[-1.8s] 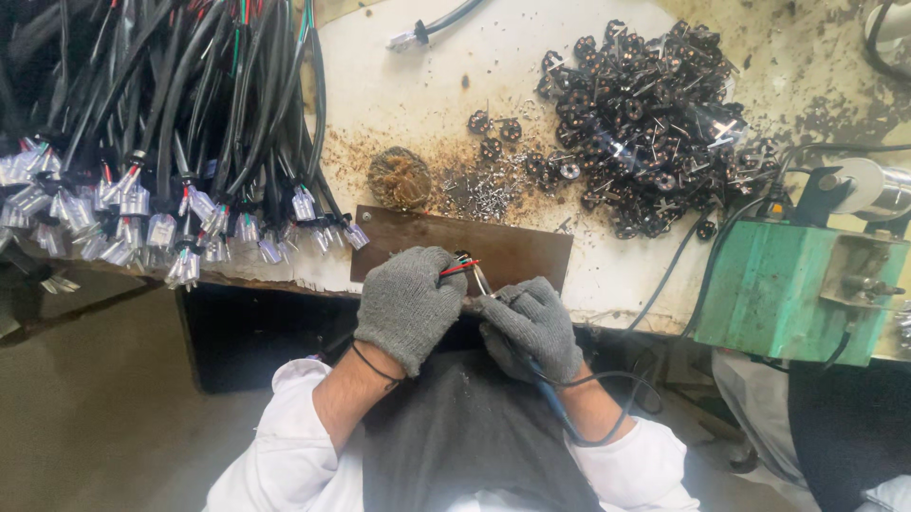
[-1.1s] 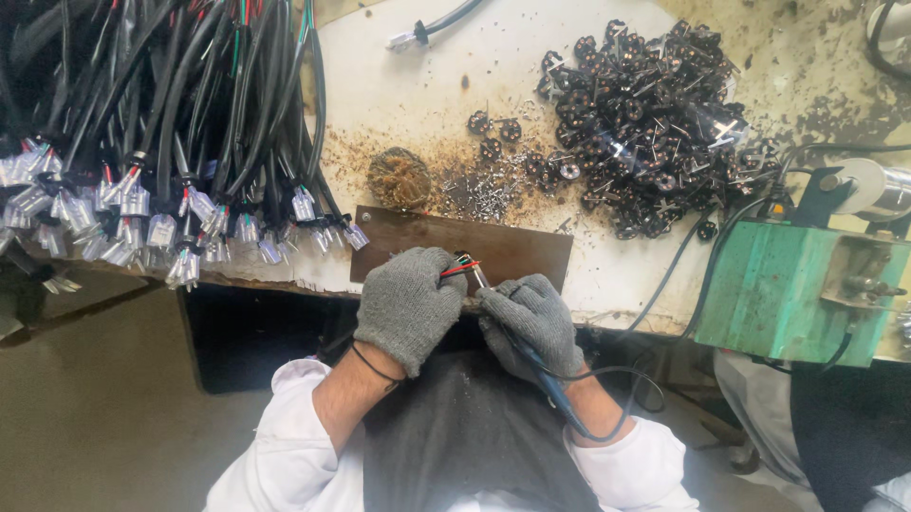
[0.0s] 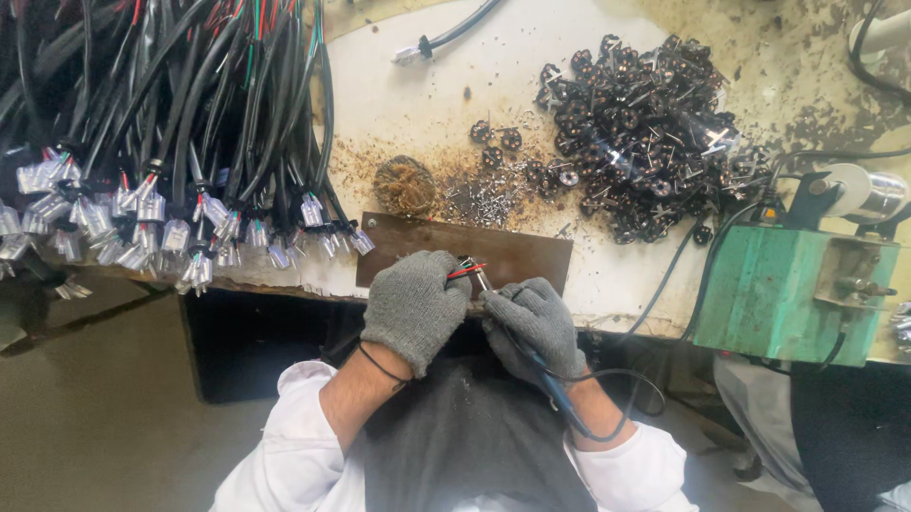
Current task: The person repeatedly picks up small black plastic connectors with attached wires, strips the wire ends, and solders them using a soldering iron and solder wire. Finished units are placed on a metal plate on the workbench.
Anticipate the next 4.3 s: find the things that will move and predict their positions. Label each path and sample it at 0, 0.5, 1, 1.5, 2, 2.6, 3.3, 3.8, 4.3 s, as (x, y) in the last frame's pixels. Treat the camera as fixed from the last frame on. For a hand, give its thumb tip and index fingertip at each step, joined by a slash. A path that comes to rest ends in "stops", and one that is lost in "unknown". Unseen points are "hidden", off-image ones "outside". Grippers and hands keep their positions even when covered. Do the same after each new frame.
blue soldering iron: (527, 353) (525, 352) (558, 329) (513, 288) (504, 278) (518, 296) (522, 304) (531, 310) (522, 310)
black cable with clear plug: (444, 282) (444, 283) (443, 281) (424, 282) (422, 282) (424, 280) (431, 296) stops
round black connector: (465, 263) (468, 264) (471, 262) (449, 263) (444, 264) (446, 263) (469, 247) (482, 263) hidden
left hand: (464, 278)/(453, 279) (464, 278)/(453, 280) (460, 277)/(454, 279) (442, 279)/(435, 278) (440, 277)/(435, 276) (440, 274)/(434, 276) (449, 293)/(446, 273) (456, 291)/(453, 274) (449, 290)/(446, 280)
right hand: (487, 319)/(481, 299) (487, 323)/(483, 299) (518, 300)/(526, 279) (476, 247)/(498, 221) (474, 246)/(490, 225) (486, 258)/(499, 235) (471, 279)/(492, 264) (476, 286)/(500, 268) (469, 285)/(485, 266)

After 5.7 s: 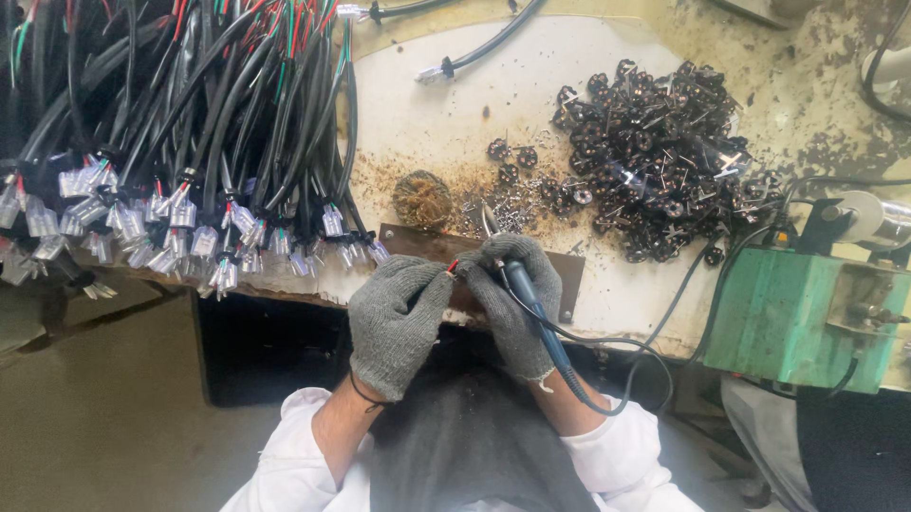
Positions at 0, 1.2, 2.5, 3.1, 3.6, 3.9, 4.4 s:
blue soldering iron: (522, 290) (537, 282) (540, 307) (551, 322) (551, 316) (547, 312) (531, 313)
black cable with clear plug: (434, 282) (425, 250) (437, 264) (472, 293) (477, 304) (475, 307) (482, 287)
round black connector: hidden (472, 254) (472, 254) (526, 288) (520, 299) (518, 302) (534, 281)
left hand: (443, 279)/(440, 265) (426, 244)/(422, 239) (440, 259)/(437, 253) (475, 296)/(480, 294) (480, 309)/(477, 298) (478, 311)/(473, 302) (487, 288)/(479, 290)
right hand: (468, 270)/(486, 252) (494, 259)/(514, 239) (489, 294)/(524, 267) (508, 298)/(535, 278) (506, 295)/(519, 272) (503, 299)/(510, 272) (501, 295)/(517, 266)

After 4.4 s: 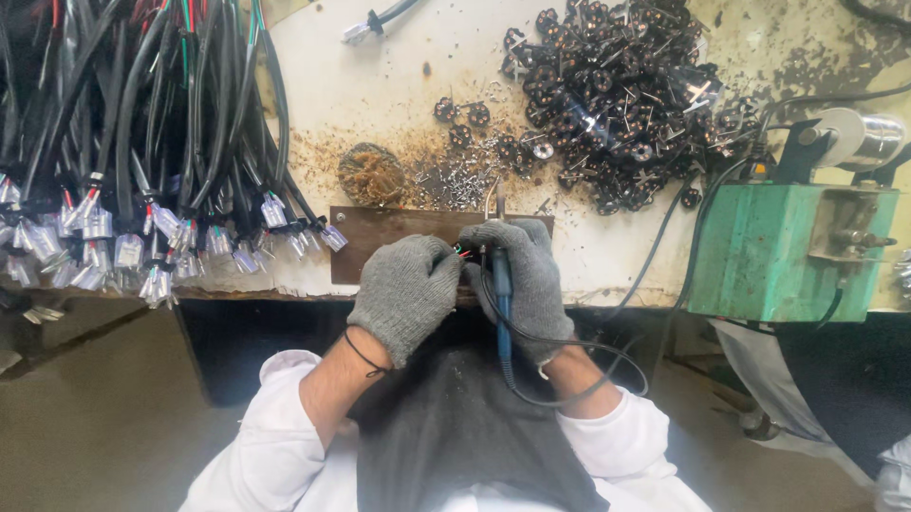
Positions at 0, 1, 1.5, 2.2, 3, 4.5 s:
blue soldering iron: (501, 279) (506, 272) (520, 280) (504, 273) (527, 331) (541, 335)
right hand: (468, 264)/(479, 231) (477, 255)/(482, 227) (479, 264)/(493, 232) (471, 260)/(481, 226) (493, 308)/(491, 284) (503, 309)/(501, 285)

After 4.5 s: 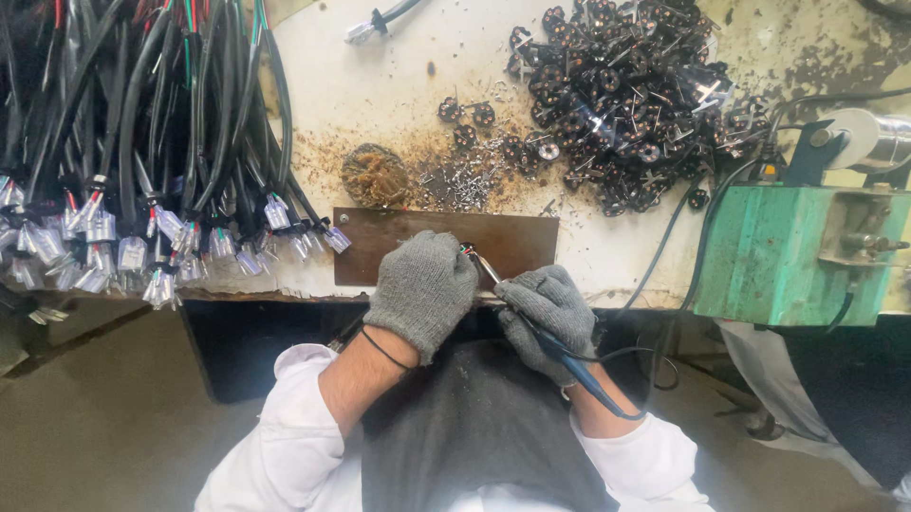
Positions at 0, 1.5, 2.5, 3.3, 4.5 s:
blue soldering iron: (544, 337) (542, 336) (558, 320) (555, 165) (575, 232)
black cable with clear plug: (458, 255) (458, 255) (457, 256) (436, 259) (437, 259)
round black connector: (467, 250) (467, 251) (466, 252) (444, 255) (443, 254)
left hand: (464, 258)/(453, 261) (462, 258)/(451, 263) (463, 258)/(451, 264) (439, 260)/(429, 265) (439, 261)/(429, 264)
right hand: (506, 310)/(504, 287) (503, 310)/(500, 287) (512, 287)/(519, 262) (534, 108)/(538, 92) (571, 199)/(556, 180)

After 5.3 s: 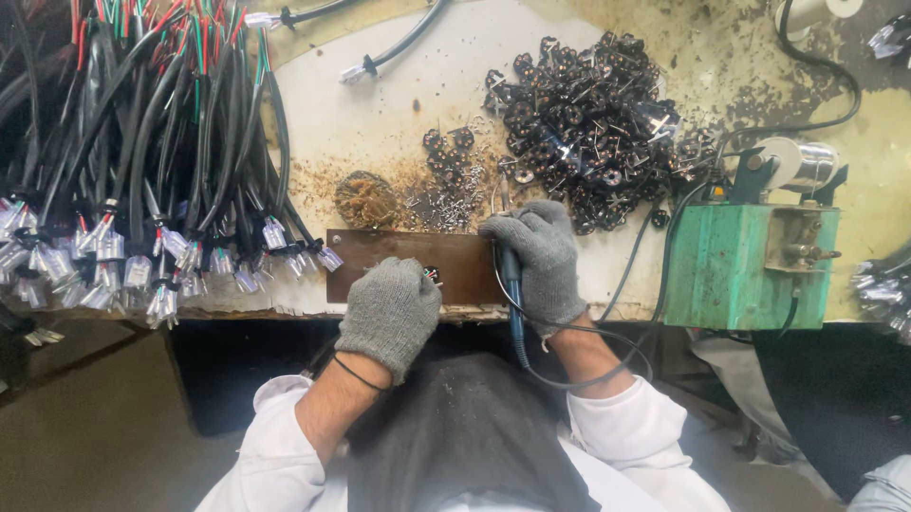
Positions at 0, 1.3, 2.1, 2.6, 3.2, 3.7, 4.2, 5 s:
blue soldering iron: (510, 270) (449, 289) (552, 285) (546, 283) (477, 311) (488, 305) (494, 303) (567, 297)
black cable with clear plug: (423, 279) (404, 278) (239, 96) outside outside hidden hidden hidden
black cable with clear plug: (421, 27) (421, 27) outside outside outside hidden hidden hidden
black cable with clear plug: hidden hidden hidden hidden hidden hidden (217, 123) (455, 323)
left hand: (428, 282)/(417, 284) (411, 280)/(402, 287) (434, 52)/outside outside outside (248, 134)/(237, 126) (218, 146)/(207, 135) (416, 367)/(426, 342)
right hand: (503, 240)/(487, 228) (421, 270)/(433, 238) (521, 253)/(542, 243) (517, 245)/(530, 237) (464, 290)/(452, 276) (463, 269)/(468, 265) (466, 266)/(476, 262) (506, 270)/(536, 247)

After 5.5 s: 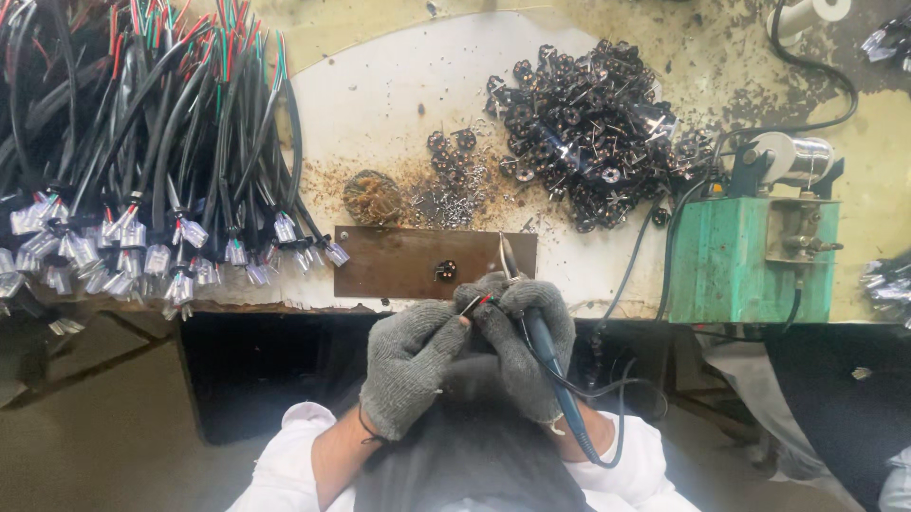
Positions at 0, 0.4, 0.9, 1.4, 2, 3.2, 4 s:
blue soldering iron: (538, 333) (527, 333) (538, 331) (517, 362) (522, 326) (473, 314) (488, 311)
black cable with clear plug: (458, 319) (454, 334) (448, 349) (412, 337) (415, 338) (341, 255) (347, 283)
left hand: (466, 321)/(467, 318) (450, 329)/(453, 342) (451, 356)/(458, 330) (439, 326)/(438, 335) (437, 324)/(439, 307) (360, 231)/(360, 243) (374, 263)/(372, 257)
right hand: (479, 316)/(500, 304) (475, 323)/(491, 302) (484, 321)/(509, 302) (460, 343)/(489, 335) (463, 315)/(487, 295) (450, 282)/(444, 273) (443, 282)/(462, 268)

